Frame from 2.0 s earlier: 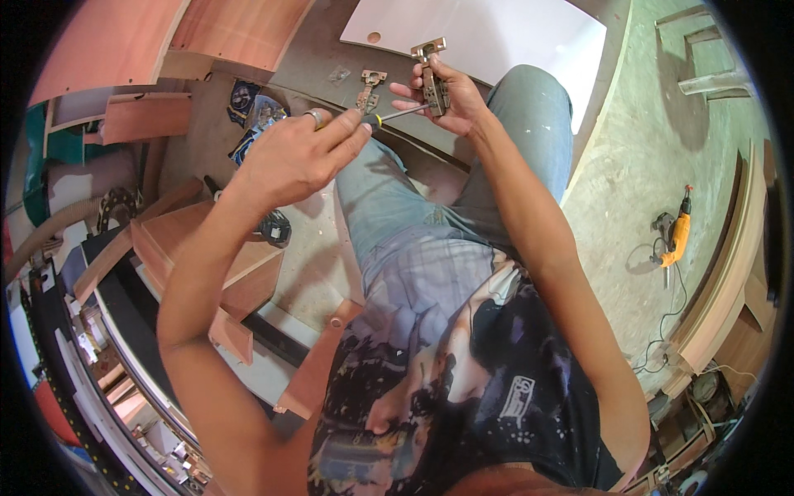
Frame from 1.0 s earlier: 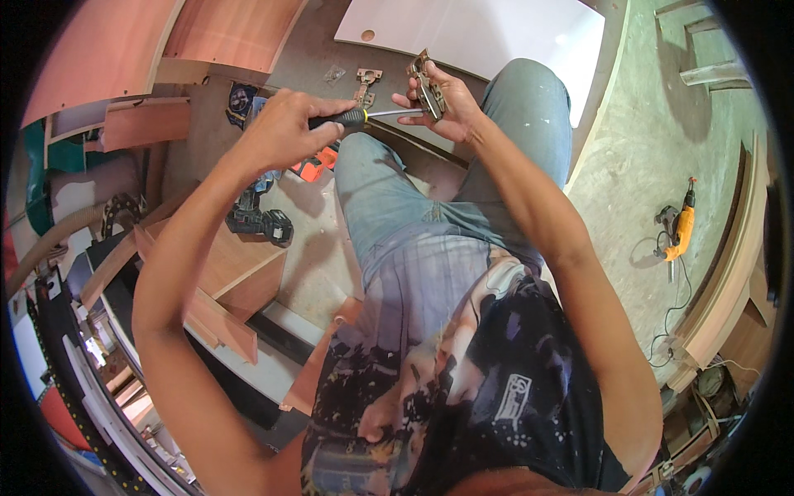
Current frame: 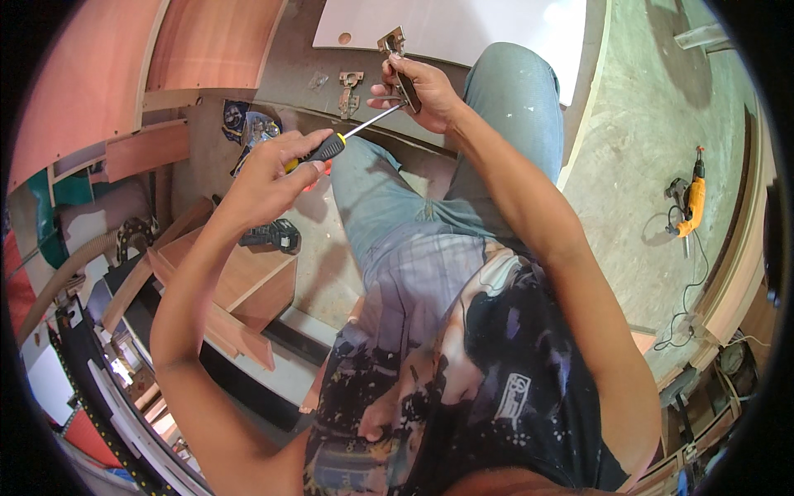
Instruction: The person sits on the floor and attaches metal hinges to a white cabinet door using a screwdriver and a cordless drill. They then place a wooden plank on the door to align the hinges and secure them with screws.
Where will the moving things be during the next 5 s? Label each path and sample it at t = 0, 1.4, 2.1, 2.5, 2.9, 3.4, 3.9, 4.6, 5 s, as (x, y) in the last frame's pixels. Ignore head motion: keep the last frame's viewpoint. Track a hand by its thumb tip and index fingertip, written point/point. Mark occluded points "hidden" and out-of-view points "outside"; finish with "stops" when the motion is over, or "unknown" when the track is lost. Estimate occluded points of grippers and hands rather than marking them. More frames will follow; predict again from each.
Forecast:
yellow and black screwdriver: (336, 141) (359, 146) (357, 144) (354, 139) (341, 113) (330, 107) (352, 138) (354, 178) (312, 185)
metal cabinet hinge: (401, 72) (405, 84) (406, 84) (407, 81) (409, 69) (406, 72) (398, 79) (394, 91) (397, 76)
left hand: (320, 166)/(329, 130) (340, 177)/(353, 146) (337, 169)/(344, 144) (335, 164)/(351, 132) (322, 123)/(336, 107) (309, 117)/(335, 96) (334, 158)/(347, 137) (357, 167)/(369, 157) (351, 146)/(370, 133)
right hand: (394, 56)/(386, 74) (400, 63)/(393, 83) (400, 63)/(393, 81) (402, 59)/(396, 79) (404, 46)/(397, 65) (402, 48)/(395, 66) (391, 63)/(385, 78) (383, 75)/(380, 96) (392, 56)/(386, 77)

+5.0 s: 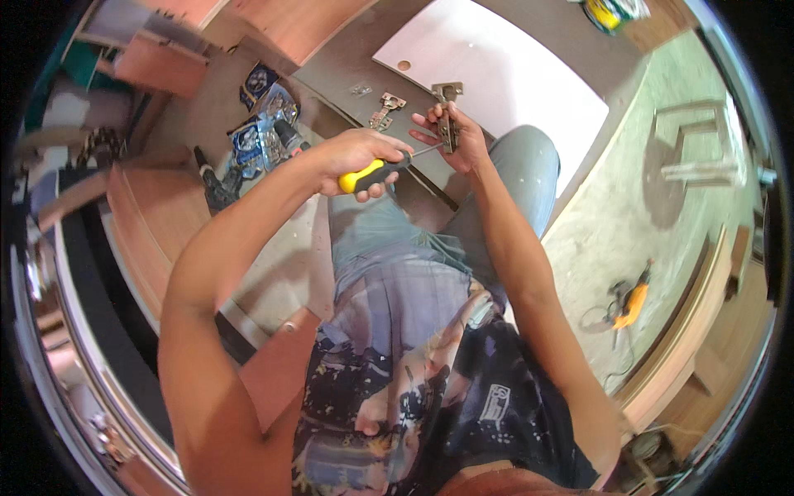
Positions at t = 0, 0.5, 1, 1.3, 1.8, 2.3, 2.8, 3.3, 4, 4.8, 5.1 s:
yellow and black screwdriver: (387, 167) (378, 247) (378, 242) (360, 177) (339, 60) (309, 59) stops
metal cabinet hinge: (448, 118) (409, 152) (405, 143) (429, 115) (429, 114) (521, 102) (540, 176) (540, 164) stops
metal cabinet hinge: (386, 112) (386, 112) (386, 112) (386, 112) (386, 112) (407, 78) (409, 65) (412, 63) (415, 60) (399, 71) (399, 71)
left hand: (403, 155)/(413, 153) (409, 241)/(417, 214) (413, 233)/(429, 213) (386, 195)/(394, 179) (348, 77)/(340, 69) (405, 103)/(411, 87) (408, 84)/(411, 73) (401, 88)/(410, 69) (401, 88)/(409, 65) (384, 57)/(377, 56) (369, 64)/(362, 56)
right hand: (452, 101)/(439, 114) (428, 137)/(424, 158) (429, 128)/(426, 153) (444, 106)/(432, 119) (439, 129)/(433, 135) (526, 118)/(527, 121) (536, 184)/(552, 190) (537, 186)/(555, 173) (525, 189)/(546, 167) (581, 188)/(575, 202) (578, 183)/(573, 194)

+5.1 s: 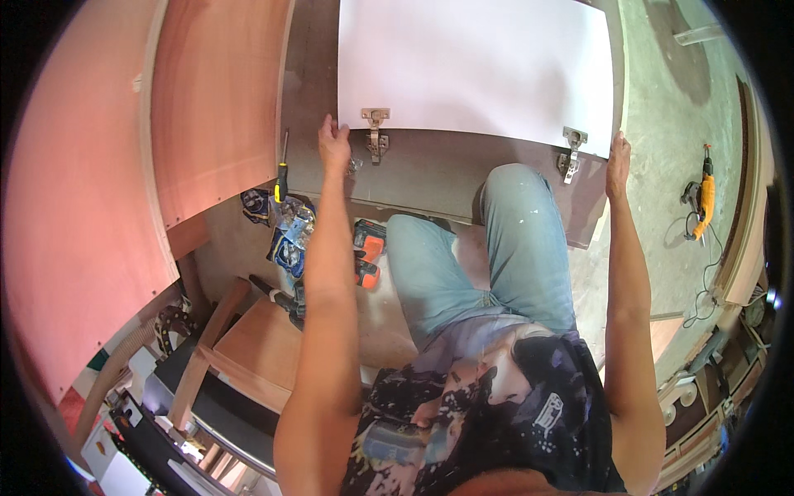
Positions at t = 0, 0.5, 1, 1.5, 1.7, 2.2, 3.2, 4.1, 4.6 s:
long wooden plank: (251, 378) (251, 378) (251, 378) (251, 378) (251, 378) (251, 378) (251, 378) (275, 392) (172, 335)
left hand: (343, 123)/(330, 116) (415, 182)/(415, 175) (336, 180)/(332, 170) (324, 211)/(324, 203) (359, 237)/(357, 228) (394, 235)/(398, 227) (404, 262)/(387, 237) (301, 395)/(309, 384) (298, 364)/(306, 352)
right hand: (619, 132)/(616, 136) (603, 265)/(606, 267) (606, 300)/(620, 303) (613, 302)/(621, 310) (626, 301)/(633, 311) (615, 301)/(630, 311) (559, 251)/(575, 214) (542, 257)/(554, 224) (536, 410)/(546, 274)

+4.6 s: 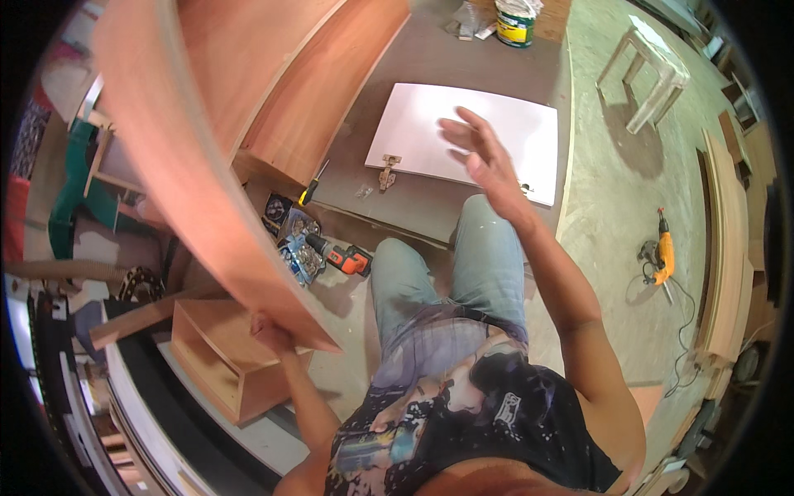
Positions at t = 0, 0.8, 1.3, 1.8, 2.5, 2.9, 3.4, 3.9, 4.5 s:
long wooden plank: (192, 192) (476, 151) (475, 153) (467, 149) (462, 160) (467, 164) (468, 147) stops
small clear screw bag: (363, 191) (363, 191) (363, 191) (363, 191) (363, 191) (363, 191) (363, 191) (363, 191) (354, 215)
left hand: (258, 312)/(269, 311) (433, 166)/(448, 117) (423, 154)/(446, 126) (449, 182)/(456, 161) (453, 190)/(454, 170) (451, 191)/(452, 168) (369, 248)/(367, 251) (359, 289)/(356, 283) (347, 212)/(340, 204)
right hand: (469, 159)/(459, 112) (540, 167)/(525, 156) (510, 165)/(498, 174) (474, 142)/(482, 127) (457, 153)/(461, 131) (451, 153)/(455, 134) (465, 229)/(467, 208) (382, 198)/(376, 197) (363, 211)/(359, 206)

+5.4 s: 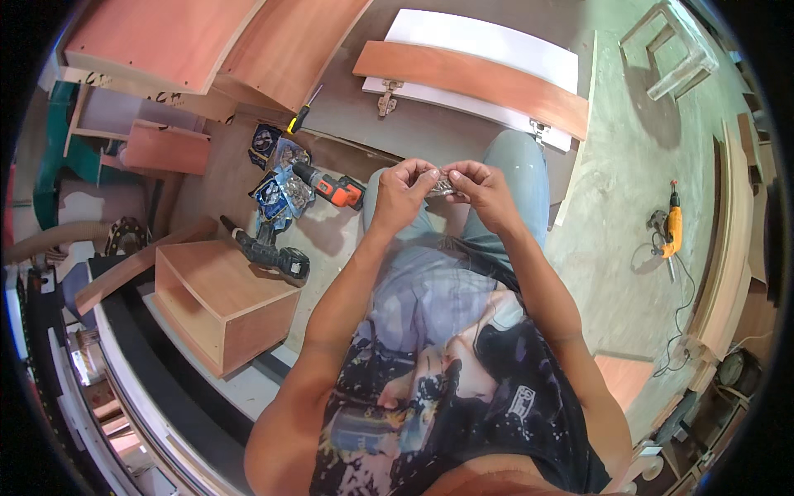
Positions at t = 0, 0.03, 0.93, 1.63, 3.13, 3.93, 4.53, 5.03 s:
small clear screw bag: (440, 186) (443, 187) (446, 185) (439, 193) (334, 116) (329, 104) (322, 99) (322, 99)
left hand: (435, 174)/(435, 175) (436, 174)/(436, 176) (440, 173)/(443, 175) (440, 178)/(440, 179) (329, 106)/(327, 107) (330, 106)/(322, 94) (309, 219)/(302, 215) (347, 194)/(339, 190)
right hand: (452, 172)/(445, 174) (453, 173)/(446, 176) (461, 175)/(456, 180) (448, 183)/(447, 184) (341, 111)/(338, 116) (346, 106)/(351, 104) (374, 149)/(376, 149) (418, 154)/(421, 151)

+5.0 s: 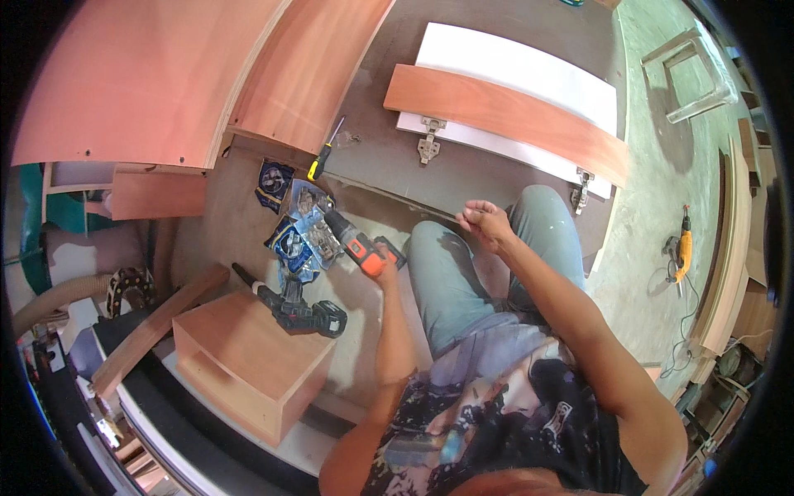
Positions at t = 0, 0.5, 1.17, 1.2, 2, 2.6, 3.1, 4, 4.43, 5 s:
orange and grey cordless drill: (360, 246) (459, 304) (494, 352) (489, 354) (454, 313) (460, 273) (459, 255) (353, 234) (356, 216) (388, 149)
small metal screw: hidden hidden hidden hidden hidden hidden hidden hidden (441, 172) (426, 145)
left hand: (381, 244)/(371, 239) (431, 301)/(420, 274) (463, 329)/(456, 306) (461, 330)/(454, 308) (451, 298)/(447, 282) (453, 260)/(437, 248) (453, 247)/(433, 233) (377, 264)/(361, 253) (373, 256)/(367, 248) (399, 214)/(387, 200)
right hand: (466, 210)/(467, 204) (473, 158)/(467, 144) (531, 189)/(526, 164) (529, 191)/(524, 165) (483, 176)/(453, 164) (428, 188)/(427, 201) (436, 213)/(420, 222) (458, 184)/(459, 181) (446, 177)/(446, 172) (430, 138)/(424, 139)

